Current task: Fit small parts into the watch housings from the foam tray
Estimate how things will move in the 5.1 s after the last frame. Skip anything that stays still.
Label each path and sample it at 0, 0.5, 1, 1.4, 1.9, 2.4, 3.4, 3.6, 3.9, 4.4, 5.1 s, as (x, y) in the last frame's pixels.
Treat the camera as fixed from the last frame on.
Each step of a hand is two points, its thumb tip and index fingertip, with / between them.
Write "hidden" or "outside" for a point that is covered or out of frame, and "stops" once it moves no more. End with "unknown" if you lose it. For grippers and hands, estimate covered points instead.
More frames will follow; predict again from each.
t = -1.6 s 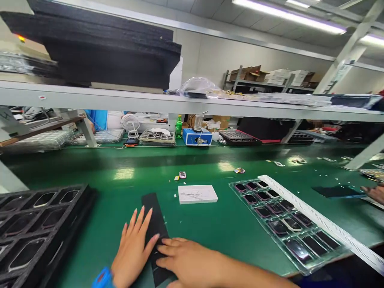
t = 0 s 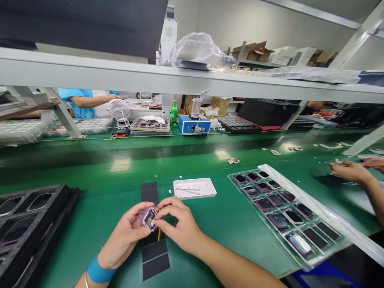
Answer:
purple watch housing with battery: (149, 218) (150, 219) (147, 210) (152, 215) (153, 214) (145, 211) (158, 227) (157, 226) (142, 210) (143, 206) (144, 206)
left hand: (153, 227)/(153, 205) (155, 227)/(153, 206) (145, 212)/(148, 197) (153, 220)/(152, 202) (156, 221)/(154, 203) (145, 213)/(147, 198) (163, 224)/(165, 217) (163, 222)/(165, 217) (146, 208)/(148, 202) (143, 203)/(145, 197) (146, 204)/(147, 196)
right hand: (157, 222)/(155, 219) (157, 222)/(156, 221) (185, 191)/(181, 191) (162, 212)/(159, 213) (162, 212)/(159, 218) (161, 213)/(160, 203) (163, 216)/(158, 213) (161, 212)/(157, 210) (161, 216)/(155, 207) (158, 211)/(155, 210) (156, 209)/(156, 210)

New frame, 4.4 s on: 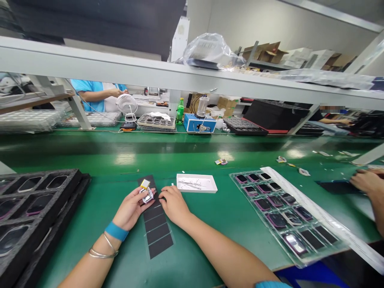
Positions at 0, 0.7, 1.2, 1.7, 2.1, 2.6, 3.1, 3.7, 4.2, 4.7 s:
purple watch housing with battery: (146, 195) (147, 195) (149, 197) (150, 199) (154, 204) (155, 205) (156, 206) (156, 206) (156, 200) (142, 200)
left hand: (148, 192)/(149, 186) (150, 192)/(151, 186) (150, 194)/(152, 188) (154, 196)/(155, 190) (161, 201)/(162, 193) (162, 201)/(163, 195) (161, 201)/(162, 194) (162, 203)/(162, 196) (158, 199)/(159, 189) (145, 200)/(146, 185)
right hand: (160, 200)/(158, 199) (159, 199)/(159, 200) (159, 200)/(160, 200) (163, 198)/(164, 200) (159, 206)/(161, 204) (159, 207)/(161, 202) (159, 200)/(163, 192) (161, 197)/(161, 200) (160, 203)/(158, 195) (155, 208)/(155, 192)

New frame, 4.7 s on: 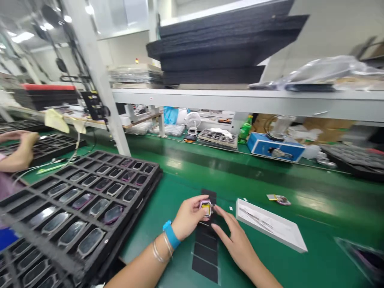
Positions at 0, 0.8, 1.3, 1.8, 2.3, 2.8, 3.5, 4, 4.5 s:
purple watch housing with battery: (282, 201) (282, 201) (274, 192) (258, 183) (220, 213) (220, 218) (219, 218) (220, 216) (217, 212)
right hand: (214, 224)/(213, 207) (209, 229)/(206, 217) (269, 186)/(277, 189) (251, 187)/(259, 179) (222, 223)/(224, 215) (221, 224)/(221, 222) (220, 224)/(220, 223) (222, 226)/(223, 226) (241, 215)/(238, 214)

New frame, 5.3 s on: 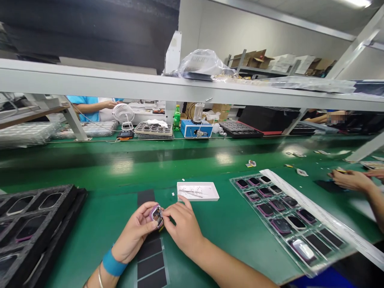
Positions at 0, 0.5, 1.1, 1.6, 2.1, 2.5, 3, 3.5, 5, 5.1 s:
purple watch housing with battery: (157, 215) (160, 226) (147, 209) (158, 223) (152, 219) (146, 219) (145, 215) (145, 215) (152, 221) (152, 221)
left hand: (158, 221)/(158, 205) (159, 225)/(164, 209) (147, 213)/(148, 199) (159, 222)/(162, 208) (157, 213)/(157, 208) (149, 212)/(149, 209) (148, 210)/(148, 208) (148, 211)/(148, 208) (159, 215)/(158, 208) (159, 215)/(158, 207)
right hand: (166, 214)/(163, 220) (162, 218)/(159, 219) (157, 227)/(156, 221) (165, 214)/(160, 211) (163, 208)/(160, 200) (158, 222)/(154, 222) (158, 219)/(155, 221) (157, 222)/(156, 223) (157, 223)/(157, 220) (157, 221)/(160, 209)

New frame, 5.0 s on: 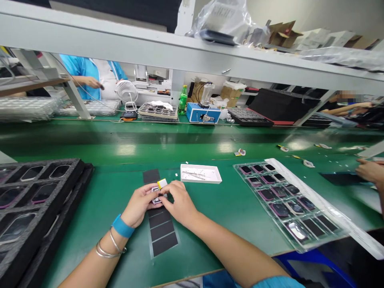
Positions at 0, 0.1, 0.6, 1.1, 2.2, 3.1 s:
purple watch housing with battery: (157, 196) (157, 196) (162, 195) (160, 196) (146, 186) hidden
left hand: (163, 191)/(162, 185) (163, 191)/(162, 184) (166, 196)/(166, 186) (159, 191)/(165, 185) (148, 187)/(148, 176) unknown
right hand: (161, 198)/(161, 195) (161, 196)/(164, 186) (167, 186)/(166, 186) (164, 190)/(159, 193) (165, 193)/(166, 178) (157, 196)/(156, 190)

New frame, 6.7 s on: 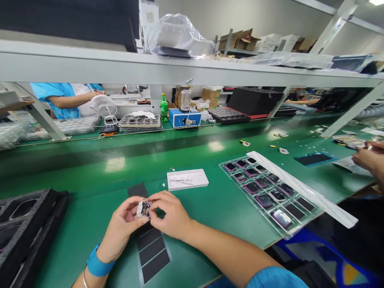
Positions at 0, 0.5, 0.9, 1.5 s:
left hand: (148, 218)/(143, 200) (138, 212)/(139, 197) (143, 217)/(144, 200) (137, 211)/(138, 195)
right hand: (152, 213)/(148, 214) (178, 182)/(172, 181) (154, 206)/(151, 208) (146, 221)/(148, 208)

